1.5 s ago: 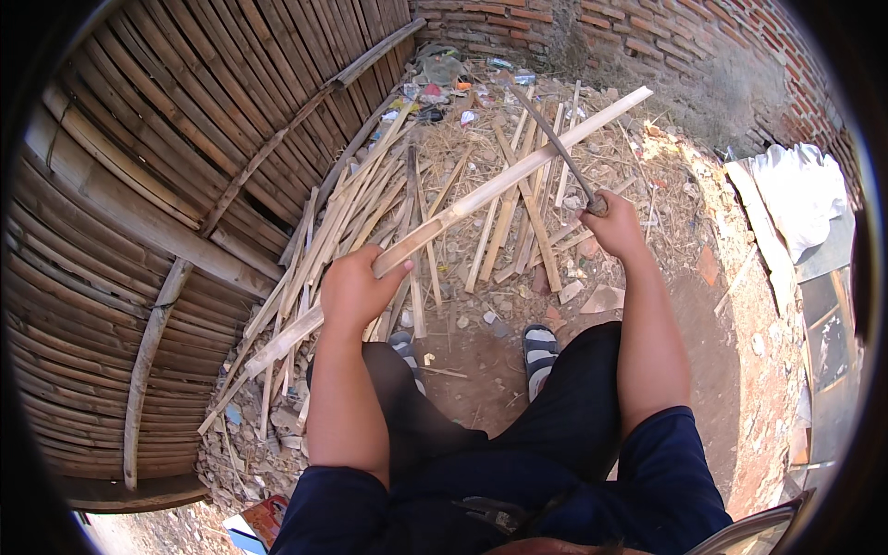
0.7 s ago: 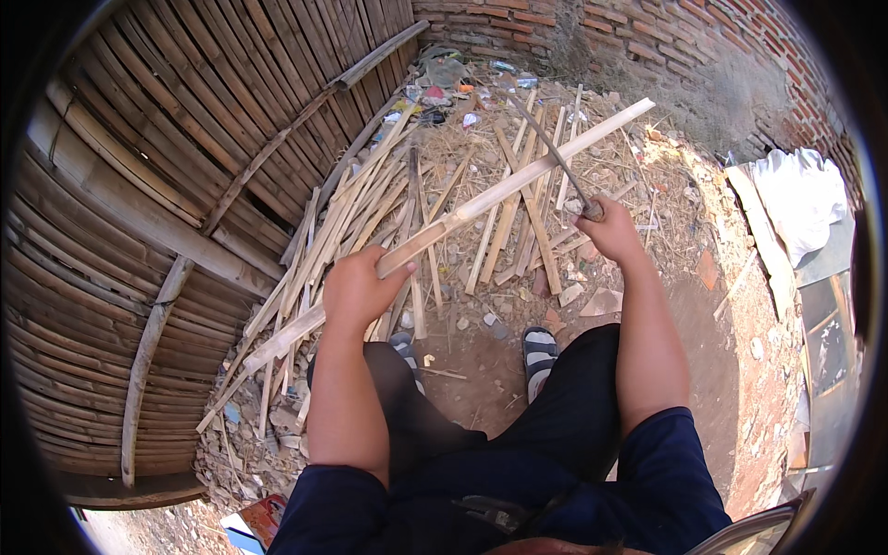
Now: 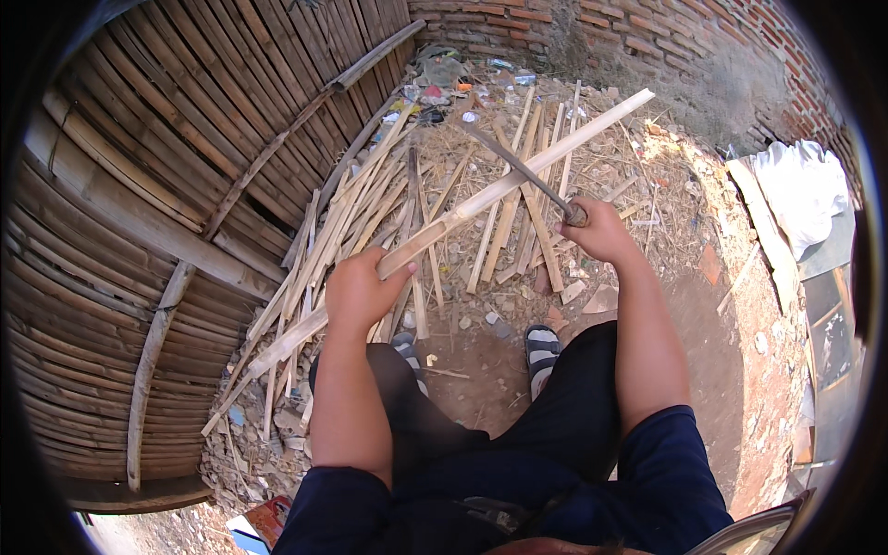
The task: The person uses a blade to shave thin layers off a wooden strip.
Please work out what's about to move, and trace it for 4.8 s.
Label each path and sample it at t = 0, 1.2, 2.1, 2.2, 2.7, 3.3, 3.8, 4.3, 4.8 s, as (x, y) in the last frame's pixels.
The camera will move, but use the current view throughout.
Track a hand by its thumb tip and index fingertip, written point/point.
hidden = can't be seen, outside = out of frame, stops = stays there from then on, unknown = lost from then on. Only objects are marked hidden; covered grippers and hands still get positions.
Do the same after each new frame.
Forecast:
machete with a wooden handle: (529, 175) (528, 176) (515, 191) (493, 212) (559, 157) (506, 193) (501, 190) (554, 167) (485, 214)
right hand: (558, 231)/(566, 215) (556, 235)/(564, 215) (550, 242)/(556, 221) (541, 253)/(545, 228) (574, 222)/(586, 207) (549, 243)/(554, 222) (548, 242)/(555, 222) (572, 226)/(580, 212) (539, 253)/(543, 230)

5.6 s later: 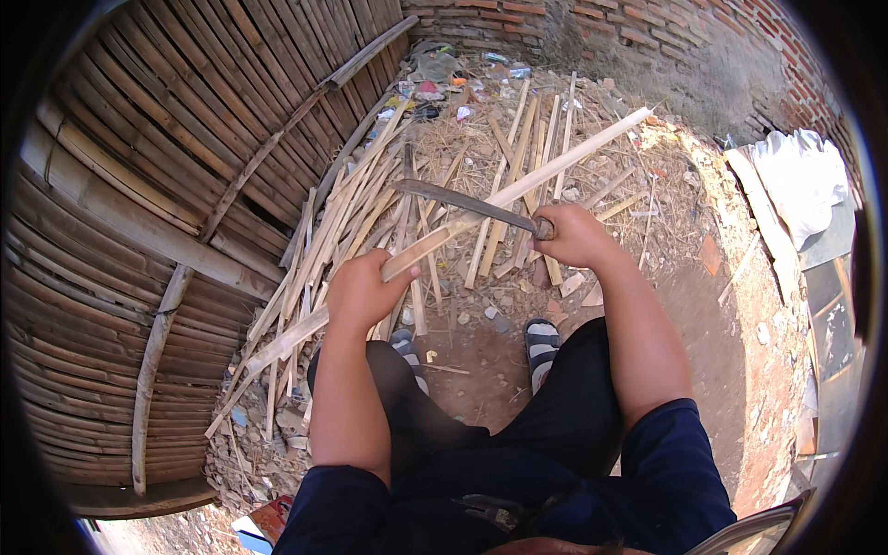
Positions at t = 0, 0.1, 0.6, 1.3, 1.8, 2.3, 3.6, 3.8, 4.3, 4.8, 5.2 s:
machete with a wooden handle: (481, 207) (472, 216) (544, 156) (560, 146) (473, 212) (547, 159) (520, 176) (516, 179) (517, 179) (533, 152) (469, 216)
right hand: (534, 246)/(541, 226) (531, 250)/(536, 229) (564, 217)/(574, 198) (575, 210)/(585, 197) (531, 250)/(533, 227) (566, 218)/(576, 201) unknown

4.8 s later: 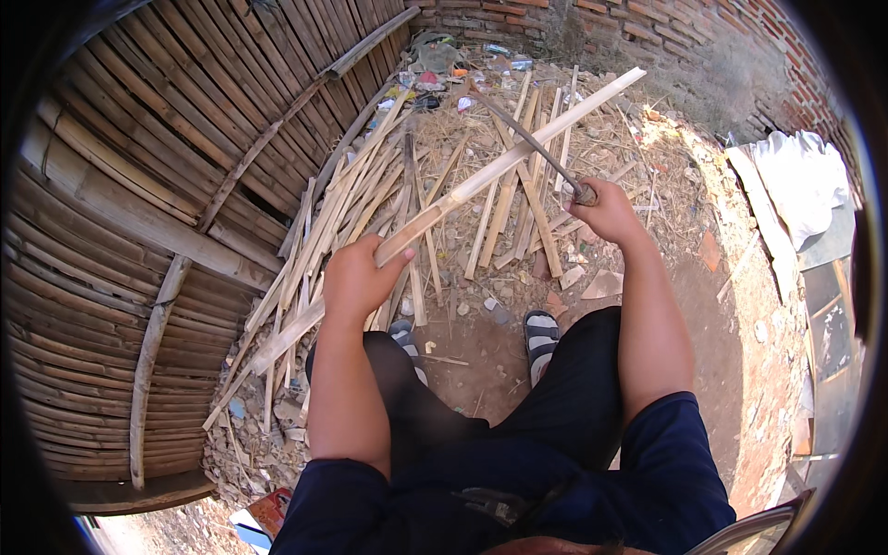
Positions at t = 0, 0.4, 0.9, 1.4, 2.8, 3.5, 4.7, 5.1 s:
machete with a wooden handle: (534, 143) (469, 206) (514, 163) (556, 136) (661, 114) (680, 125) (670, 124) (657, 161)
long bamboo strip with a node: (452, 200) (453, 205) (456, 203) (453, 206) (418, 116) (474, 148) (475, 170) (475, 170)
left hand: (411, 254)/(383, 259) (413, 259)/(385, 258) (416, 255)/(387, 261) (412, 258)/(384, 259) (445, 135)/(428, 120) (507, 163)/(493, 144) (335, 340)/(322, 336) (355, 355)/(342, 350)
right hand: (564, 212)/(572, 196) (533, 237)/(538, 215) (552, 222)/(560, 202) (571, 203)/(584, 191) (621, 166)/(626, 174) (635, 172)/(639, 180) (628, 169)/(633, 173) (631, 160)/(634, 171)

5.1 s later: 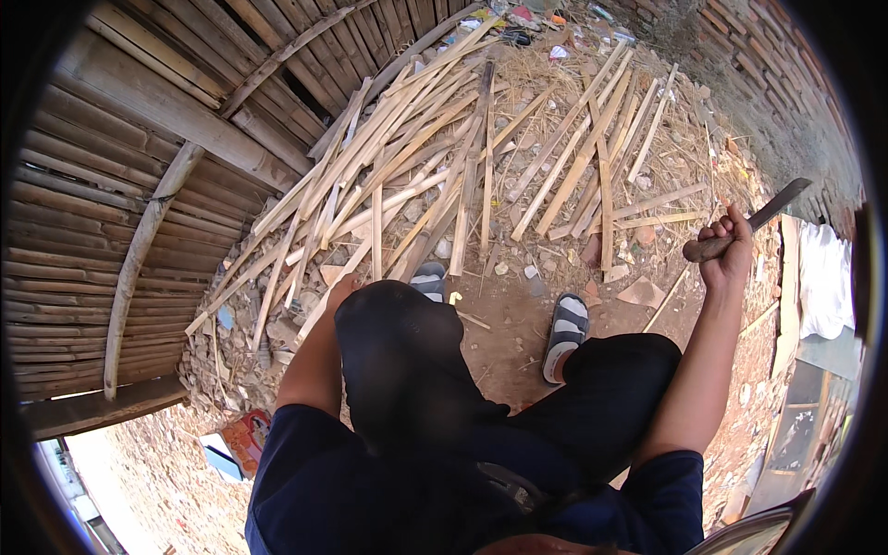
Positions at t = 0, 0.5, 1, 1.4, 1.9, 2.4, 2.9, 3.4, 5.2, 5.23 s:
machete with a wooden handle: (756, 219) (757, 224) (750, 214) (718, 127) (546, 157) (580, 130) (608, 130) (568, 148) (553, 167) (564, 159)
pale flat bamboo strip: (364, 251) (371, 248) (344, 248) (312, 169) (490, 157) (486, 165) (506, 169) (506, 166) (500, 157) (499, 158)
left hand: (370, 285)/(355, 275) (393, 271)/(372, 260) (326, 288)/(311, 291) (309, 224)/(293, 229) (487, 182)/(448, 181) (473, 197)/(444, 192) (497, 197)/(466, 189) (496, 194)/(466, 184) (491, 187)/(463, 176) (493, 186)/(464, 176)
right hand: (734, 204)/(732, 216) (737, 203)/(735, 214) (726, 195)/(725, 210) (669, 180)/(674, 183) (584, 240)/(600, 212) (607, 212)/(625, 194) (624, 217)/(637, 205) (613, 225)/(624, 204) (611, 231)/(627, 215) (617, 227)/(633, 212)

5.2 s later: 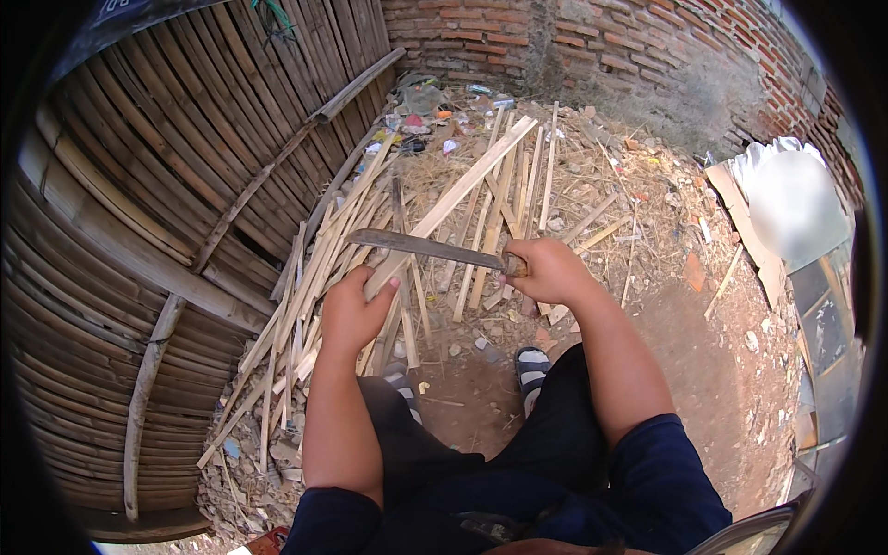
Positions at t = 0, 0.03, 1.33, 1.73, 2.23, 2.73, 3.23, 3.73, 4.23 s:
machete with a wooden handle: (441, 250) (448, 241) (483, 194) (443, 252) (480, 206) (531, 167) (518, 172) (448, 236) (437, 263)
right hand: (505, 278)/(516, 260) (510, 273)/(521, 255) (531, 251)/(540, 235) (514, 283)/(518, 262) (531, 259)/(540, 246) (547, 237)/(560, 227) (545, 237)/(555, 225) (520, 266)/(524, 250) (511, 281)/(520, 266)

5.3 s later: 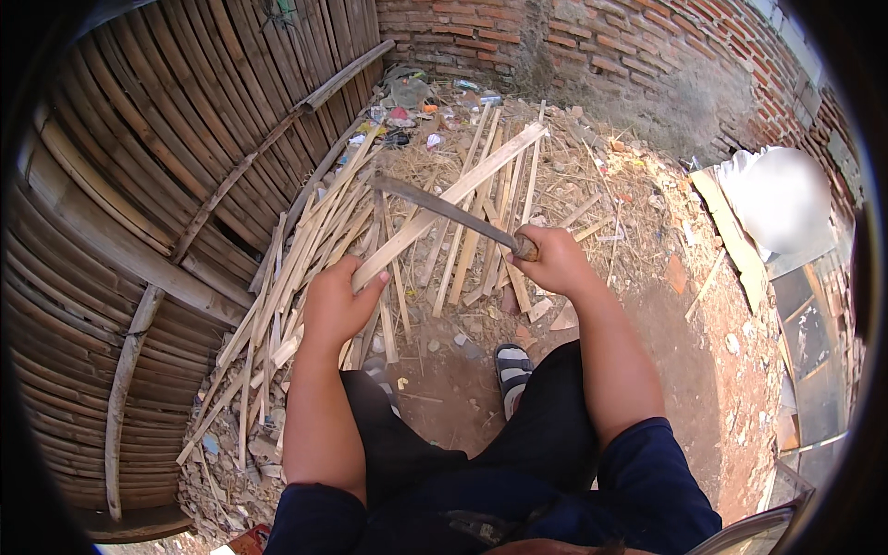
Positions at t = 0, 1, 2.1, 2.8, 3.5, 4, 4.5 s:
machete with a wooden handle: (457, 214) (507, 163) (461, 204) (500, 176) (499, 182) (504, 166) (445, 213)
right hand: (514, 261)/(520, 247) (528, 233)/(540, 228) (507, 256)/(515, 242) (524, 240)/(532, 226) (523, 243)/(533, 230) (527, 235)/(537, 226) (507, 257)/(512, 243)

